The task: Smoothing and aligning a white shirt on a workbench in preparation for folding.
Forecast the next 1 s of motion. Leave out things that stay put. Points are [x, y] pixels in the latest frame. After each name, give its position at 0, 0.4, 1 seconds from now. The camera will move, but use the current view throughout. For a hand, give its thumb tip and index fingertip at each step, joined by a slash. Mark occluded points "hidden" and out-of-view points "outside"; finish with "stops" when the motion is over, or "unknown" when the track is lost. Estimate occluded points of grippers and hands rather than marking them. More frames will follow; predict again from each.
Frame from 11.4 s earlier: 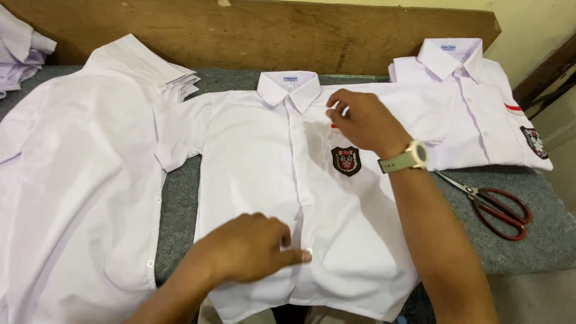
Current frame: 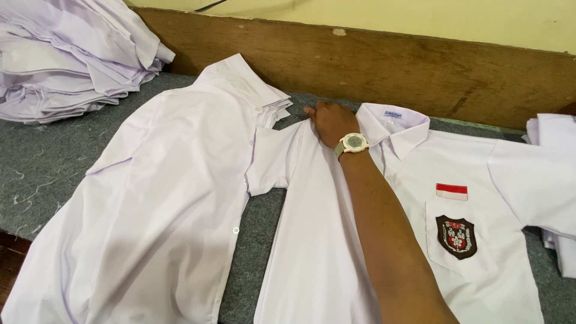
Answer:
white short-sleeved shirt with badge and flag patch: [400, 236] [388, 239] [396, 236]
right hand: [306, 110]/[323, 117] [308, 143]/[309, 136] [302, 211]/[283, 200]

